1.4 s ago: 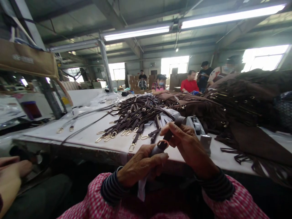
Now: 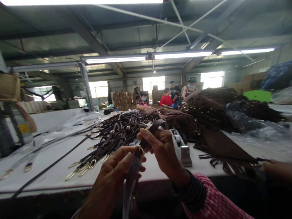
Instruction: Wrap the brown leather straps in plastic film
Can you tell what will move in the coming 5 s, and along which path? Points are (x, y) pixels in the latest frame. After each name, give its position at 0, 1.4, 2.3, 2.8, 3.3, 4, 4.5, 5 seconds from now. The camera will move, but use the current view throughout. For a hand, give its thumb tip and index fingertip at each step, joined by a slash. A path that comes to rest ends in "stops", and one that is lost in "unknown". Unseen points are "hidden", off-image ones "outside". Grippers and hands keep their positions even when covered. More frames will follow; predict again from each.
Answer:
brown leather strap with gold clasps: (154, 128) (146, 142) (150, 145) (154, 150) (152, 154) (134, 121) (123, 113) (110, 104)
clear plastic film sleeve: (130, 182) (126, 188) (127, 196) (121, 185) (126, 183) (106, 197) (98, 180) (92, 168)
left hand: (139, 153)/(142, 153) (146, 168)/(144, 161) (138, 158)/(135, 168) (127, 164)/(123, 176) (130, 164)/(127, 173) (118, 137)/(116, 149) unknown
right hand: (142, 128)/(140, 140) (129, 157)/(129, 158) (143, 146)/(137, 149) (134, 154)/(129, 135) (138, 153)/(129, 140) unknown

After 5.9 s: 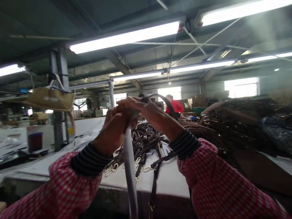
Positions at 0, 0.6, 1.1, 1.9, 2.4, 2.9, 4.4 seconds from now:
brown leather strap with gold clasps: (153, 96) (152, 134) (148, 141) (138, 133) (139, 129) (135, 113) (139, 129)
clear plastic film sleeve: (129, 164) (131, 177) (128, 183) (121, 187) (125, 200) (131, 169) (139, 161)
left hand: (139, 107)/(137, 111) (141, 131)/(140, 137) (136, 141)/(136, 147) (130, 133)/(126, 140) (132, 147)/(130, 156) (137, 109)/(138, 115) (145, 100)/(142, 100)

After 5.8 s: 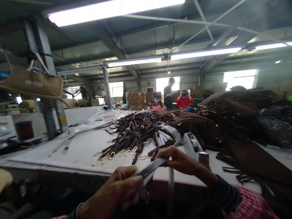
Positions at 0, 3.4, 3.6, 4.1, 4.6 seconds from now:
brown leather strap with gold clasps: (157, 163) outside (143, 211) (140, 179) (145, 203)
clear plastic film sleeve: (157, 163) outside (143, 211) (140, 179) (145, 203)
left hand: (145, 177)/(142, 191) (103, 149)/(108, 164) (131, 191)/(128, 201) (145, 167)/(146, 171) unknown
right hand: (157, 167)/(157, 168) outside (149, 201)/(144, 209) unknown

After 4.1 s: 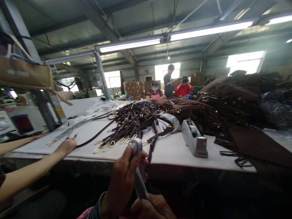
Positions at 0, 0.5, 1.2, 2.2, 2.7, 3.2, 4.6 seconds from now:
brown leather strap with gold clasps: (138, 164) (144, 184) (141, 141) (146, 165) (155, 149) (163, 151) (165, 154)
clear plastic film sleeve: (138, 164) (144, 184) (141, 141) (146, 165) (155, 149) (163, 151) (165, 154)

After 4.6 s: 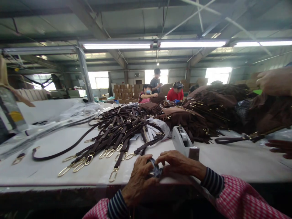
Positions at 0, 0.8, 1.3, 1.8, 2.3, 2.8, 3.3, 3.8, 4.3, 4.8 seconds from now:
brown leather strap with gold clasps: (155, 168) (151, 159) (151, 157) (152, 159) (149, 163) (150, 163) (149, 161) (137, 157) (101, 156) (98, 156)
clear plastic film sleeve: (155, 168) (151, 158) (151, 157) (152, 159) (149, 163) (150, 163) (149, 159) (137, 157) (101, 156) (98, 156)
left hand: (158, 181)/(156, 172) (158, 177)/(157, 165) (151, 170)/(151, 165) (152, 171)/(151, 166) (148, 175)/(149, 169) (149, 173)/(149, 171) (157, 172)/(155, 165) (138, 161)/(135, 164) (106, 159)/(104, 162) (103, 159)/(102, 162)
right hand: (161, 173)/(155, 166) (156, 170)/(149, 162) (156, 164)/(152, 160) (158, 175)/(151, 160) (155, 165)/(153, 165) (158, 176)/(151, 166) (156, 168)/(155, 167) (164, 155)/(161, 161) (149, 152)/(150, 156) (133, 154)/(136, 158)

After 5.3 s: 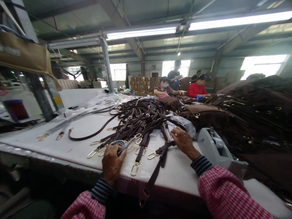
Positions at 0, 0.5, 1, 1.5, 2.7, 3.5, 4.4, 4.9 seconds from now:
brown leather strap with gold clasps: (119, 147) (120, 148) (117, 146) (145, 159) (171, 168) (175, 164) stops
clear plastic film sleeve: (119, 147) (120, 148) (117, 146) (145, 159) (171, 168) (175, 162) stops
small paper strip: hidden hidden (168, 127) (164, 157) (179, 183) (184, 170) (182, 168) (184, 171)
left hand: (124, 149)/(122, 152) (125, 150)/(122, 153) (124, 145)/(120, 149) (140, 154)/(144, 152) (179, 169)/(175, 174) (183, 173)/(186, 169) (182, 176)/(182, 170) (183, 174)/(183, 170)
right hand: (169, 135)/(169, 137) (167, 133)/(169, 133) (167, 129)/(169, 130) (177, 166)/(179, 180) (192, 196)/(182, 191) (188, 174)/(187, 180) (184, 171)/(186, 174) (188, 171)/(183, 159)

